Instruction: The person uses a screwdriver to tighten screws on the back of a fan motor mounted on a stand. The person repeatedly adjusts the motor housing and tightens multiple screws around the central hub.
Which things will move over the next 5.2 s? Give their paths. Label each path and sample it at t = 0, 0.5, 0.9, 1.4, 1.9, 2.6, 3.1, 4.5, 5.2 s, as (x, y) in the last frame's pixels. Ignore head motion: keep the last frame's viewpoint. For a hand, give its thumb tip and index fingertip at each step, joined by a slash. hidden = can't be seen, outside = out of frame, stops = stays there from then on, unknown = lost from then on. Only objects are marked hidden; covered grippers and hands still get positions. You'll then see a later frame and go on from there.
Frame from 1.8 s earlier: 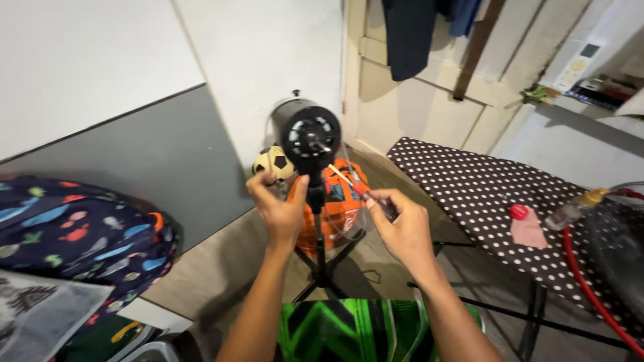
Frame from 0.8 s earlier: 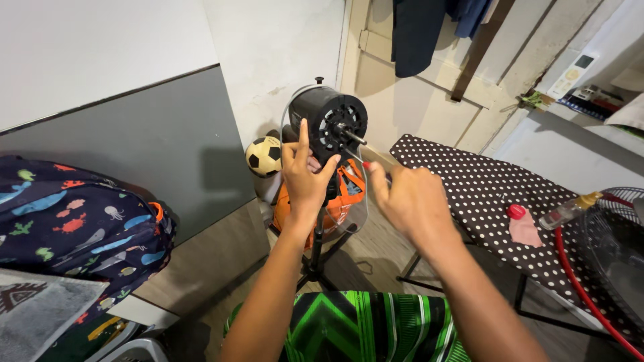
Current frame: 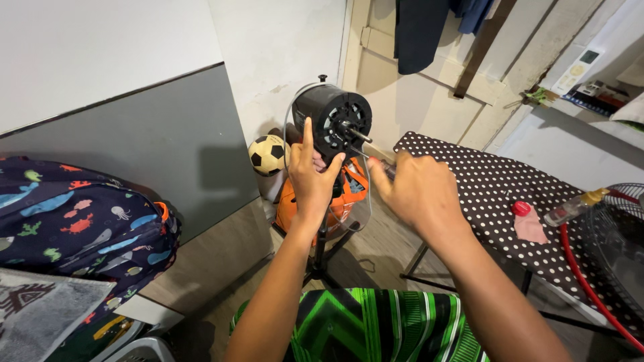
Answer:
red-collared screwdriver: (376, 163) (375, 163) (375, 161) (375, 161) (375, 163) (372, 165) (404, 175) (548, 231) (544, 231)
small metal screw: hidden hidden hidden hidden hidden (341, 145) (361, 151) (512, 191) (513, 193)
left hand: (342, 157)/(309, 120) (343, 156)/(308, 119) (343, 156)/(309, 118) (343, 155)/(309, 117) (337, 150)/(348, 153) (336, 145)/(339, 167) (360, 147)/(362, 157) (500, 193)/(496, 189) (501, 195)/(500, 194)
right hand: (374, 164)/(404, 171) (384, 161)/(401, 178) (383, 166)/(402, 181) (381, 169)/(401, 174) (381, 184)/(395, 167) (378, 185)/(394, 175) (415, 194)/(425, 178) (551, 244)/(554, 239) (546, 244)/(547, 238)

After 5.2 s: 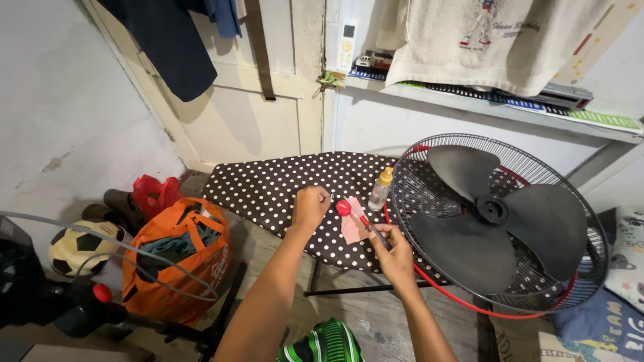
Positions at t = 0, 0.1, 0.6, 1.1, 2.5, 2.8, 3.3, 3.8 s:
red-collared screwdriver: (367, 223) (368, 223) (336, 232) (150, 306) outside outside outside outside
black fan motor on stand: (18, 277) (18, 277) (18, 277) (18, 277) outside outside outside outside
left hand: (328, 198)/(327, 198) (327, 198)/(326, 196) (285, 220)/(287, 218) (8, 332)/outside outside outside outside outside
right hand: (372, 236)/(373, 229) (372, 237)/(374, 230) (346, 246)/(345, 242) (174, 317)/(179, 300) outside/(39, 343) outside/(53, 331) outside/(23, 345) outside

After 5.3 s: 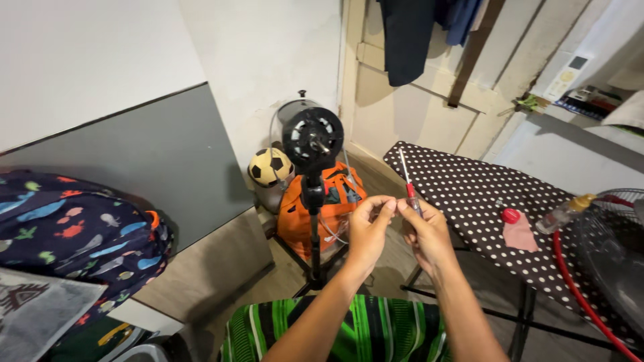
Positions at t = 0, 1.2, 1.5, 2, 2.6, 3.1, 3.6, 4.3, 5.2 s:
red-collared screwdriver: (411, 190) (516, 192) (506, 193) (499, 194) (510, 184) (401, 217) (371, 233) (407, 220) (398, 238)
small metal screw: (395, 204) hidden hidden hidden hidden hidden hidden (503, 208) (503, 208)
left hand: (392, 204)/(394, 202) (477, 228)/(472, 219) (468, 227)/(460, 207) (465, 228)/(459, 208) (468, 222)/(461, 210) (387, 202)/(394, 194) (345, 179)/(358, 177) (374, 233)/(377, 224) (383, 251)/(382, 233)
right hand: (403, 204)/(397, 209) (516, 204)/(522, 203) (509, 203)/(514, 205) (503, 204)/(506, 203) (517, 188)/(509, 198) (411, 227)/(399, 231) (384, 248)/(368, 246) (423, 223)/(428, 220) (402, 247)/(406, 233)

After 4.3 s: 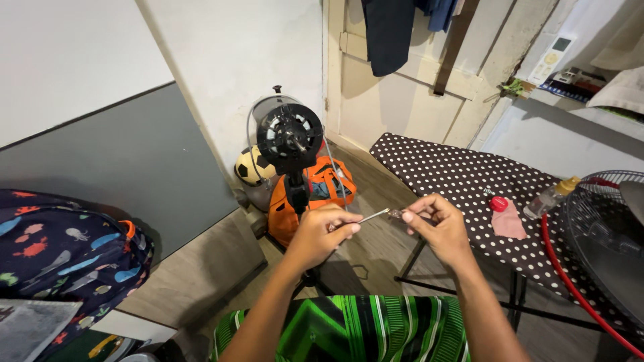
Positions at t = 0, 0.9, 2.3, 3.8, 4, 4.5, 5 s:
red-collared screwdriver: (390, 212) (381, 232) (359, 197) (297, 181) stops
left hand: (357, 229)/(360, 218) (366, 247)/(364, 228) (267, 164)/(255, 156) (274, 158)/(264, 151) (275, 159)/(266, 152) (277, 158)/(268, 150) (234, 104)/(253, 96)
right hand: (407, 215)/(412, 211) (387, 241)/(390, 226) (368, 205)/(357, 191) (302, 190)/(301, 174) (300, 192)/(300, 177) (299, 196)/(301, 185) (303, 195)/(303, 184)

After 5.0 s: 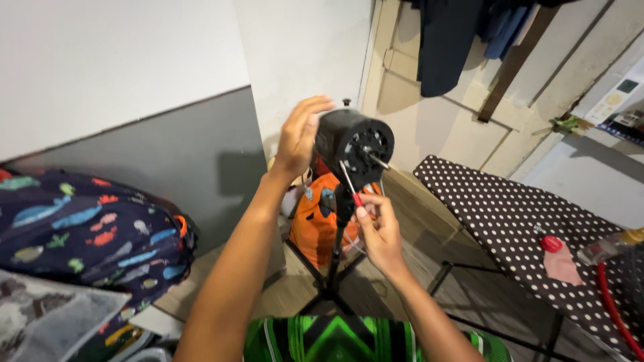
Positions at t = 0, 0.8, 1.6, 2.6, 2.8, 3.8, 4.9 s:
red-collared screwdriver: (357, 200) (364, 208) (370, 208) (375, 207) (375, 210) (366, 205) (439, 199)
left hand: (314, 116)/(329, 110) (325, 170)/(358, 112) (335, 169)/(358, 119) (343, 170)/(363, 122) (342, 169)/(363, 123) (344, 169)/(364, 122) (349, 155)/(350, 124)
right hand: (360, 212)/(360, 200) (372, 218)/(367, 207) (378, 216)/(372, 207) (372, 217)/(377, 205) (374, 217)/(374, 208) (369, 219)/(368, 200) (437, 217)/(441, 200)

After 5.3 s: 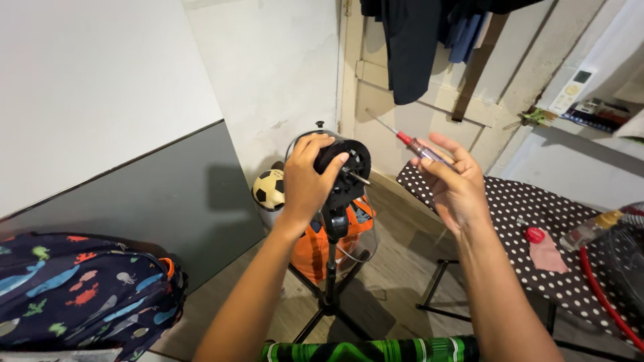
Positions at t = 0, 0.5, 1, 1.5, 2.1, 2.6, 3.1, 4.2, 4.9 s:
red-collared screwdriver: (408, 141) (402, 156) (391, 157) (385, 159) (384, 154) (380, 154) (387, 157) (387, 152) (382, 150)
left hand: (344, 156)/(331, 142) (341, 159)/(328, 143) (342, 156)/(327, 139) (344, 155)/(331, 140) (339, 156)/(326, 136) (352, 168)/(320, 141) (340, 171)/(317, 142) (343, 171)/(329, 145) (346, 169)/(332, 145)
right hand: (427, 163)/(430, 143) (414, 162)/(415, 152) (404, 165)/(407, 152) (386, 167)/(388, 155) (388, 164)/(384, 151) (385, 164)/(380, 150) (393, 163)/(388, 154) (389, 161)/(386, 149) (387, 162)/(383, 150)

